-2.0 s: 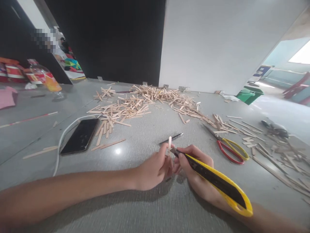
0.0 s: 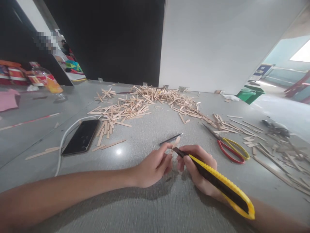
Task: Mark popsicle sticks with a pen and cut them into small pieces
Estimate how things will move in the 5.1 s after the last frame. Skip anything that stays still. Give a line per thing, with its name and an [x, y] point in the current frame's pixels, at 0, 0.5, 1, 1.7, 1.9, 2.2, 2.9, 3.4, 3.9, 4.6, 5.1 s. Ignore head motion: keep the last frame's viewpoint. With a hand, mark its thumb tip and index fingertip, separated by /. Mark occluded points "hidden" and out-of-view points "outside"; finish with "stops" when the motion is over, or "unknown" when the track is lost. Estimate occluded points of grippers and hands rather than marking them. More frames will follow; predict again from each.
yellow and black utility knife: [214, 178] [208, 170] [204, 174] [200, 179] [199, 179] [199, 181] [199, 179] [203, 171] [210, 170] [208, 165] [206, 154]
wooden popsicle stick: [174, 144] [177, 154] [177, 154] [176, 157] [176, 157] [175, 158] [175, 157] [177, 154] [172, 143] stops
left hand: [175, 156]/[179, 154] [172, 154]/[175, 164] [175, 154]/[176, 158] [171, 159]/[172, 164] [170, 159]/[172, 164] [169, 160]/[170, 165] [169, 159]/[171, 164] [172, 155]/[175, 157] [173, 151]/[171, 149] [172, 152]/[171, 150] [172, 149]/[170, 147]
right hand: [184, 158]/[181, 154] [184, 147]/[181, 145] [184, 151]/[182, 149] [183, 158]/[179, 154] [184, 159]/[179, 155] [184, 161]/[178, 157] [182, 160]/[178, 156] [183, 150]/[181, 147] [182, 157]/[185, 158] [181, 154]/[179, 149] [183, 147]/[181, 149]

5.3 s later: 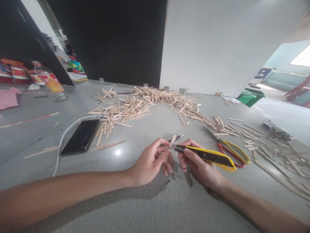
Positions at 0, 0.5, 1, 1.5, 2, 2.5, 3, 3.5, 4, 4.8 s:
yellow and black utility knife: [205, 155] [203, 153] [209, 160] [204, 173] [219, 171] [208, 175] [207, 175] [207, 174] [208, 175] [210, 173]
wooden popsicle stick: [171, 143] [172, 143] [176, 149] [175, 156] [167, 145] [169, 146] [168, 147] [171, 146] [170, 144] [171, 153]
left hand: [172, 151]/[171, 150] [173, 151]/[170, 149] [174, 154]/[173, 155] [170, 158]/[169, 164] [170, 152]/[172, 153] [173, 156]/[172, 155] [173, 157]/[171, 154] [170, 150]/[175, 149] [171, 150]/[172, 152] [177, 150]/[170, 155]
right hand: [185, 149]/[181, 150] [185, 149]/[182, 152] [186, 143]/[184, 140] [180, 155]/[182, 153] [193, 150]/[183, 144] [181, 161]/[179, 158] [181, 162]/[178, 157] [181, 161]/[180, 154] [182, 159]/[180, 153] [186, 154]/[185, 149]

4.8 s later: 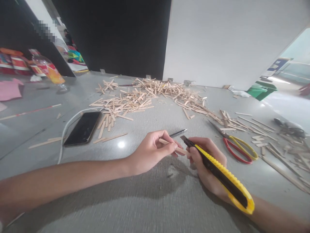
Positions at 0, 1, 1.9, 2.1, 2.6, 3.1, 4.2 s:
yellow and black utility knife: [217, 170] [245, 193] [242, 197] [242, 196] [245, 198] [245, 196] [256, 181]
wooden popsicle stick: [174, 148] [182, 150] [183, 149] [183, 149] [184, 152] [183, 149] [183, 149]
left hand: [182, 145]/[173, 149] [199, 164]/[197, 172] [194, 163]/[192, 168] [195, 167]/[190, 174] [194, 170]/[191, 177] [196, 163]/[194, 169] [190, 154]/[189, 167]
right hand: [190, 148]/[190, 144] [207, 173]/[208, 166] [206, 179]/[206, 167] [213, 176]/[207, 164] [211, 178]/[208, 174] [211, 174]/[209, 172] [213, 155]/[209, 160]

